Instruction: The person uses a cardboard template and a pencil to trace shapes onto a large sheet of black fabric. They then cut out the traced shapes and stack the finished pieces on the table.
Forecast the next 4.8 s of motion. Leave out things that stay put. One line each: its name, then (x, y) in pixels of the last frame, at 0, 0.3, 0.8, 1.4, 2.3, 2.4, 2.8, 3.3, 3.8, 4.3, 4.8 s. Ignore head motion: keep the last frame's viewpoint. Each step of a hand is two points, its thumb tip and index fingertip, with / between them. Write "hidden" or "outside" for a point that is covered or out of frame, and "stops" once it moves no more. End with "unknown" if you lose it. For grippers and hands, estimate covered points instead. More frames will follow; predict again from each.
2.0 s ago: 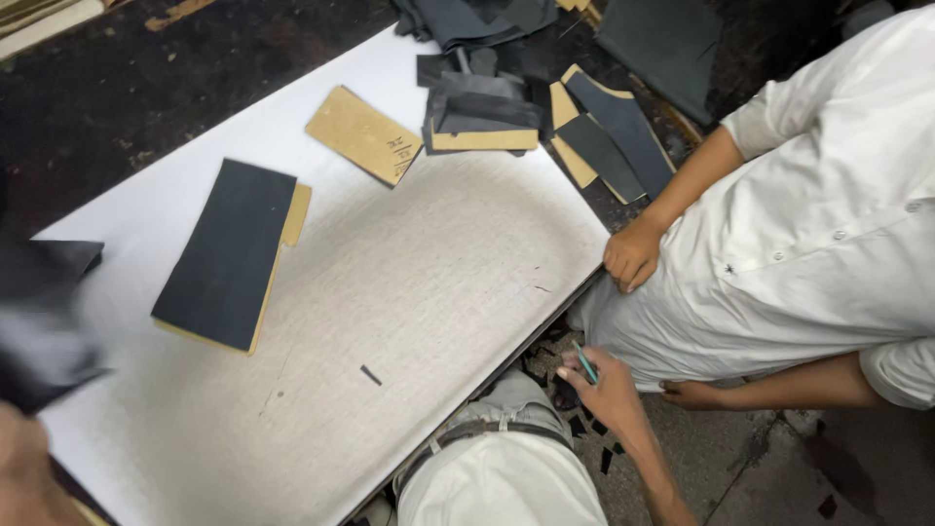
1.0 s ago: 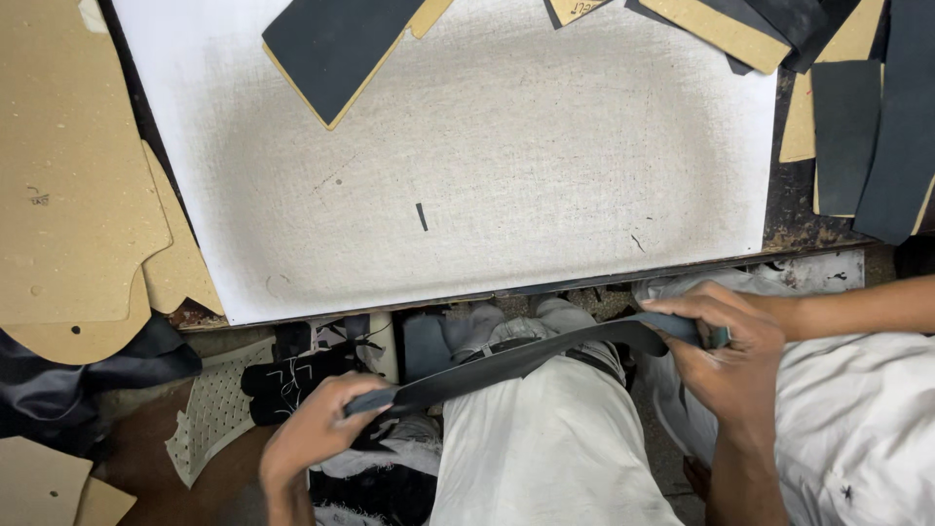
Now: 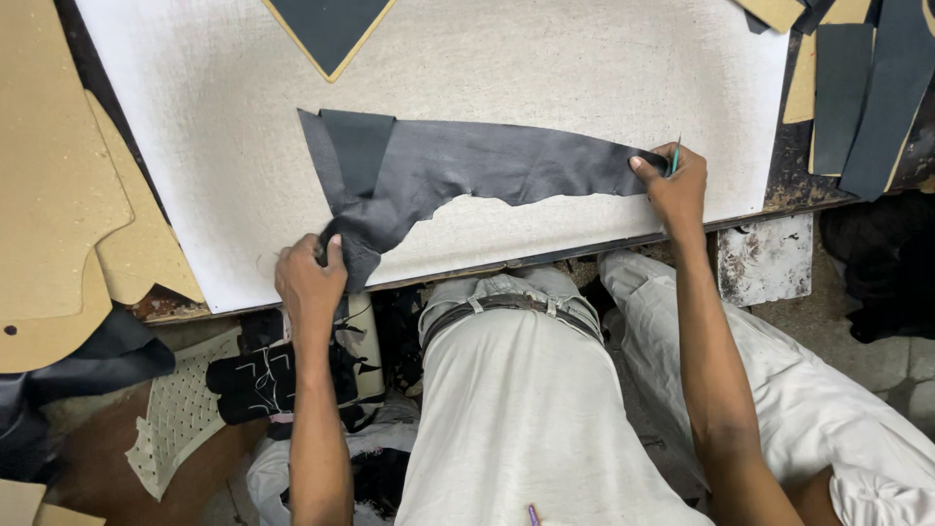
large black leather piece: (431, 175) (425, 199) (406, 201) (418, 193) (415, 206) (417, 209) (431, 204) (427, 201) (390, 206) stops
teal-handled cutting knife: (675, 159) (679, 170) (672, 178) (673, 177) (675, 183) (675, 183) (669, 188) (696, 159) (768, 34) (759, 47) (621, 181)
narrow cardboard template with hole: (771, 10) (771, 10) (771, 10) (771, 10) (771, 10) (771, 10) (771, 10) (771, 10) (771, 10) outside (559, 170)
left hand: (334, 248)/(320, 258) (321, 280)/(316, 276) (318, 177)/(339, 139) (421, 209)/(387, 166) (754, 516)/(790, 476) (754, 507)/(803, 476) (774, 483)/(879, 484) (503, 241)/(497, 202) (485, 236)/(472, 205) (491, 234)/(481, 203) (465, 209)/(455, 160)
right hand: (635, 161)/(647, 165) (639, 167)/(648, 170) (640, 163)/(653, 169) (642, 164)/(653, 170) (644, 176)/(658, 177) (644, 177)/(656, 179) (651, 174)/(652, 178) (687, 137)/(665, 149) (725, 22)/(766, 31) outside/(764, 4) (598, 165)/(604, 157)

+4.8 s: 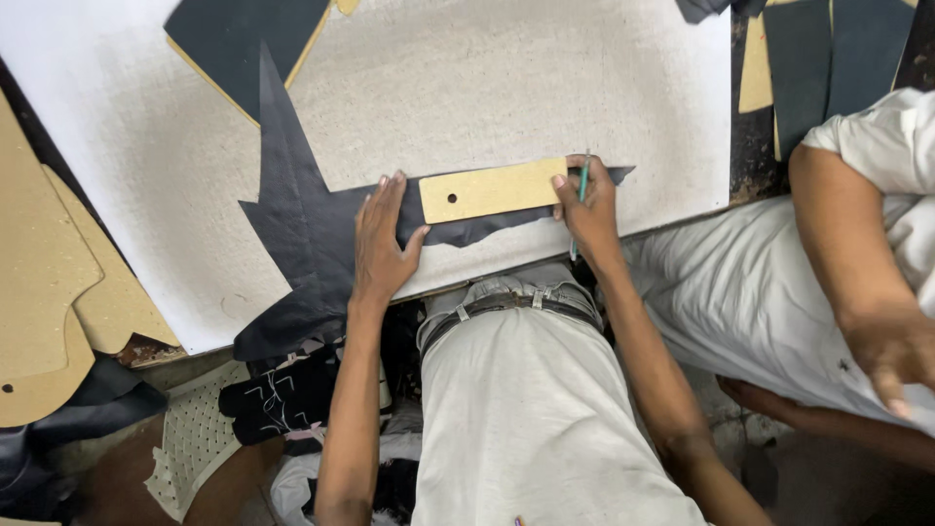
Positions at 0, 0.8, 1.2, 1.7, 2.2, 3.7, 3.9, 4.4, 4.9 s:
teal-handled cutting knife: (583, 186) (592, 229) (602, 226) (591, 227) (561, 191) (558, 235) (560, 256) (473, 269) (516, 254)
left hand: (424, 230)/(405, 182) (430, 228)/(434, 195) (432, 228)/(436, 198) (433, 229)/(438, 201) (474, 237)/(471, 197) (524, 244)/(544, 186) (526, 243)/(546, 185) (441, 203)/(506, 189) (488, 202)/(512, 188)
right hand: (556, 171)/(563, 161) (564, 217)/(566, 193) (585, 209)/(571, 191) (563, 215)/(564, 194) (556, 200)/(560, 176) (559, 238)/(560, 222) (564, 264)/(570, 250) (487, 281)/(479, 259) (427, 220)/(428, 203)

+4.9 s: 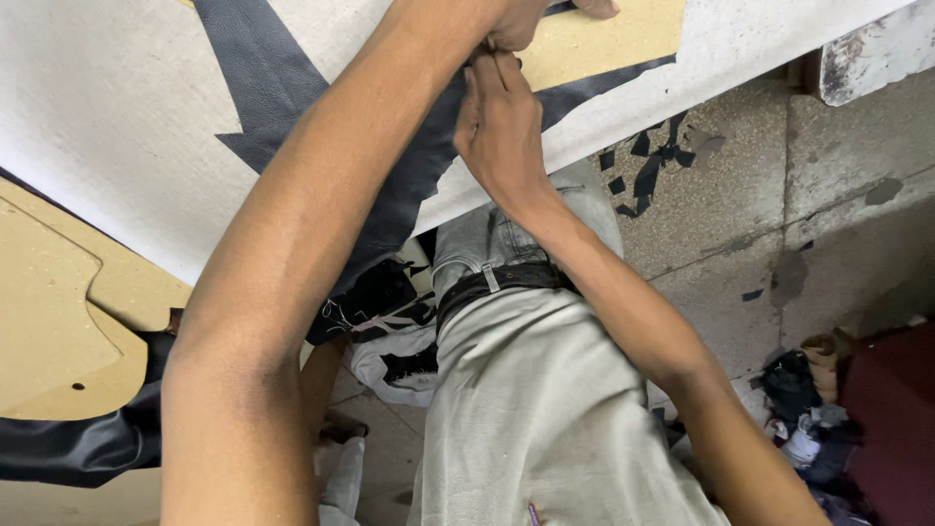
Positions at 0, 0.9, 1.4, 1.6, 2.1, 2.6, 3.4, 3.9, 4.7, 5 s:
teal-handled cutting knife: (605, 110) (717, 44) (710, 47) (708, 43) (575, 85) (753, 43) outside outside outside outside
narrow cardboard template with hole: (599, 41) (574, 37) (566, 39) (564, 36) (579, 28) (579, 28) (613, 100) (622, 24) outside outside
thin black leather trimming: hidden hidden hidden hidden hidden hidden (542, 86) (542, 86) (494, 137) (499, 172)
left hand: (550, 31)/outside (485, 98)/(483, 57) (483, 100)/(473, 59) (482, 101)/(475, 59) (484, 72)/outside (490, 63)/outside (552, 138)/(570, 83) (607, 58)/(592, 67) (536, 154)/(524, 140) (530, 208)/(528, 197)
right hand: (475, 81)/(471, 54) (667, 37)/outside (656, 52)/(666, 9) (652, 48)/(663, 3) (538, 108)/(495, 80) (692, 58)/(652, 31) outside outside outside outside

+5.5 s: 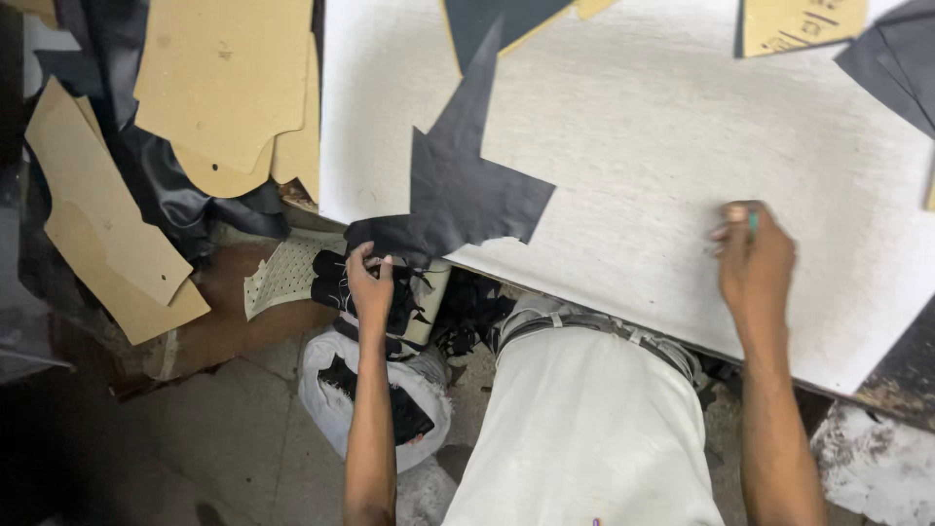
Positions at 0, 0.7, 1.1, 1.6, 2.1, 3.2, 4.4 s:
large black leather piece: (460, 190) (493, 172) (546, 202) (517, 181) (562, 219) (599, 229) (550, 259)
teal-handled cutting knife: (752, 221) (634, 188) (703, 260) (739, 186) (726, 262) (807, 226) (837, 172)
wide cardboard template with writing: (802, 23) (802, 23) (802, 23) (802, 23) (802, 23) (802, 23) (801, 115)
left hand: (394, 254)/(374, 239) (426, 181)/(419, 194) (476, 189)/(466, 182) (448, 168)/(449, 165) (472, 286)/(471, 287) (607, 143)/(631, 85) (564, 258)/(563, 224)
right hand: (740, 207)/(726, 218) (599, 185)/(622, 198) (665, 251)/(681, 271) (671, 179)/(681, 152) (680, 252)/(699, 254) (806, 195)/(770, 196) (888, 102)/(908, 103)

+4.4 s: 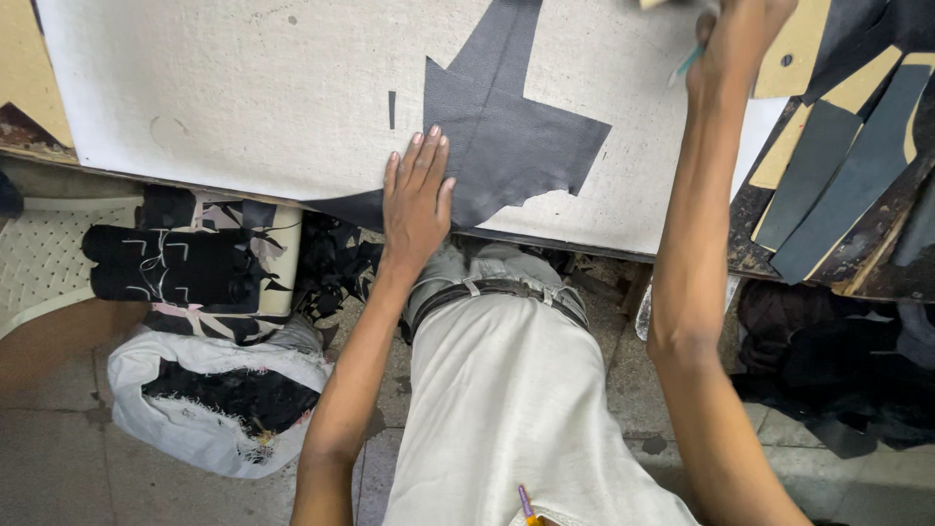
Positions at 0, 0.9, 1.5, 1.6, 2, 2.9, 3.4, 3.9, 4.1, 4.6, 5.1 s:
teal-handled cutting knife: (687, 64) (566, 203) (564, 217) (563, 218) (565, 213) (553, 132) (567, 150) (536, 230) (559, 223) (427, 116) (422, 198)
wide cardboard template with writing: (665, 4) (502, 137) (495, 138) stops
small black leather offcut: hidden hidden hidden hidden hidden hidden hidden (569, 173) (561, 192) hidden hidden
left hand: (450, 179)/(444, 139) (422, 165)/(433, 135) (416, 163)/(426, 148) (416, 164)/(426, 149) (417, 164)/(429, 150) (501, 223)/(509, 159) (491, 213)/(523, 143) (481, 210)/(519, 148) (482, 170)/(525, 142) (483, 120)/(539, 133) unknown
right hand: outside (539, 194)/(553, 179) (530, 201)/(544, 183) (531, 200)/(545, 183) (534, 199)/(546, 182) (513, 138)/(504, 101) (565, 164)/(572, 147) (541, 237)/(545, 229) (557, 241)/(559, 234) (428, 135)/(440, 106) (419, 223)/(427, 194)

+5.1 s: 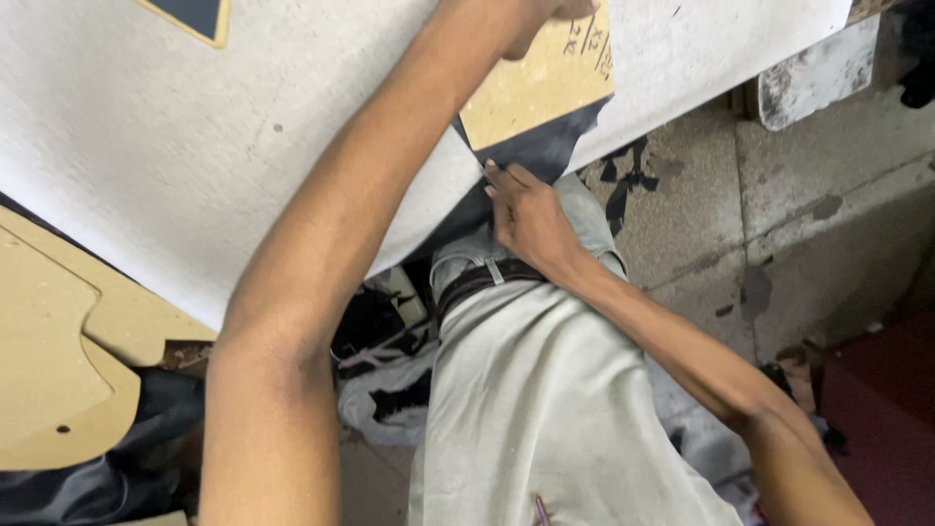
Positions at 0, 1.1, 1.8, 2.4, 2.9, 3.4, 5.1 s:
large black leather piece: (533, 150) (533, 150) (533, 150) (533, 150) (533, 150) (533, 150) (465, 162)
teal-handled cutting knife: (488, 168) (694, 76) (540, 28) outside outside outside (479, 101)
wide cardboard template with writing: (538, 76) (538, 76) (331, 125) (331, 142) hidden hidden outside
right hand: (500, 193)/(491, 161) (670, 96)/(639, 63) (539, 53)/(539, 20) outside outside outside (476, 135)/(487, 95)

